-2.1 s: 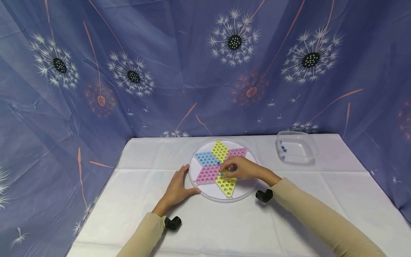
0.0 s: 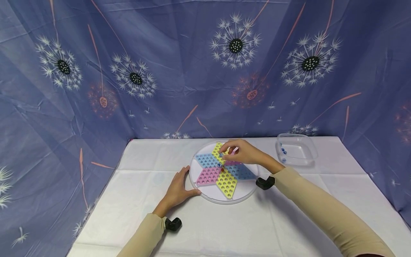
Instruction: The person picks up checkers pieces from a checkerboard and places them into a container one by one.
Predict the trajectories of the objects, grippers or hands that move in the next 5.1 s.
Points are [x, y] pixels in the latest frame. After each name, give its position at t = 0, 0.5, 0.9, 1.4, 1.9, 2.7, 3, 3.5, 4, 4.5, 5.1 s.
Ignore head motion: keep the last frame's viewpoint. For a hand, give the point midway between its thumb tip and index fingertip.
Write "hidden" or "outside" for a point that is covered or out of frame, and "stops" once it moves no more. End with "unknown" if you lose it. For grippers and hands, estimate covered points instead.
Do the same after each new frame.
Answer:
light blue marble: [222, 155] [230, 152] [242, 149] [260, 140] [277, 135] [288, 137] [288, 137] [288, 137] [288, 149] [288, 149] hidden
right hand: [225, 156] [233, 154] [246, 150] [264, 141] [281, 135] [292, 136] stops

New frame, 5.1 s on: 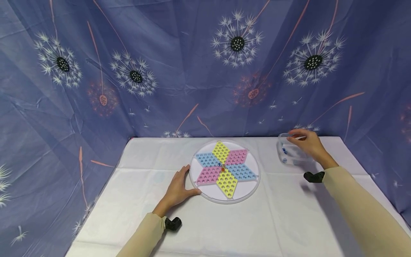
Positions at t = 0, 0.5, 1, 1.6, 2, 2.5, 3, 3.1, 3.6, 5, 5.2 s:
right hand: [293, 135] [287, 131] [276, 127] [268, 130] [263, 132] [252, 137] [238, 145] [236, 147] [228, 162] [228, 167] [228, 167]

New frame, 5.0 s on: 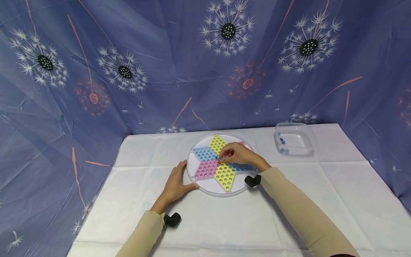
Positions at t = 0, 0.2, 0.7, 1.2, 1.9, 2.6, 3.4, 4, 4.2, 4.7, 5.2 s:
orange glass marble: [220, 159] [220, 159] [221, 159] [219, 146] [216, 134] [218, 134] [243, 127] [266, 124] [273, 124] [285, 126] [284, 128]
right hand: [225, 161] [225, 161] [226, 160] [223, 147] [221, 136] [223, 136] [248, 128] [271, 125] [277, 124] [289, 126] [288, 128]

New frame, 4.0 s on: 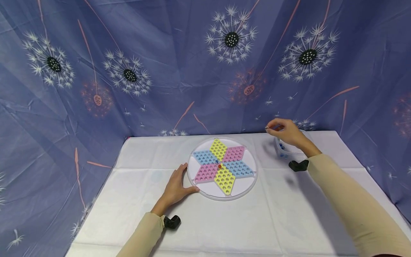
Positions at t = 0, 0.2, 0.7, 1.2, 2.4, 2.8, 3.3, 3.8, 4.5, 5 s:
orange glass marble: [266, 128] [273, 129] [284, 131] [284, 133] [284, 146] stops
right hand: [271, 130] [277, 129] [289, 131] [288, 133] [288, 136] [287, 136] [286, 134] [283, 130] [270, 125] [260, 126]

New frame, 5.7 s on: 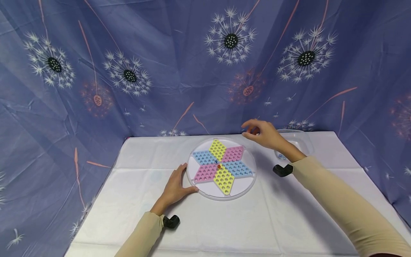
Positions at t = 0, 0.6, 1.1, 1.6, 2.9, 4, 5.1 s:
red marble: [219, 166] [219, 166] [219, 166] [219, 166] [218, 166] [218, 166] [214, 153]
right hand: [246, 132] [236, 138] [229, 143] [220, 156] [222, 168] [222, 169] [218, 154]

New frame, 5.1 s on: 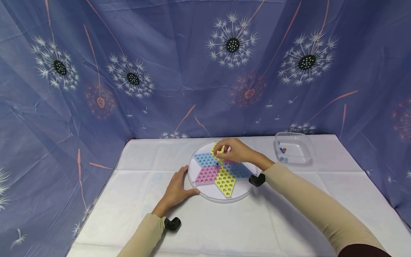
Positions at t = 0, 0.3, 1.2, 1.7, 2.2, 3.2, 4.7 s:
red marble: [215, 155] [214, 150] [214, 150] [223, 145] [234, 142] [260, 135] [280, 137]
right hand: [219, 156] [218, 152] [218, 151] [227, 147] [238, 143] [264, 136] [283, 137]

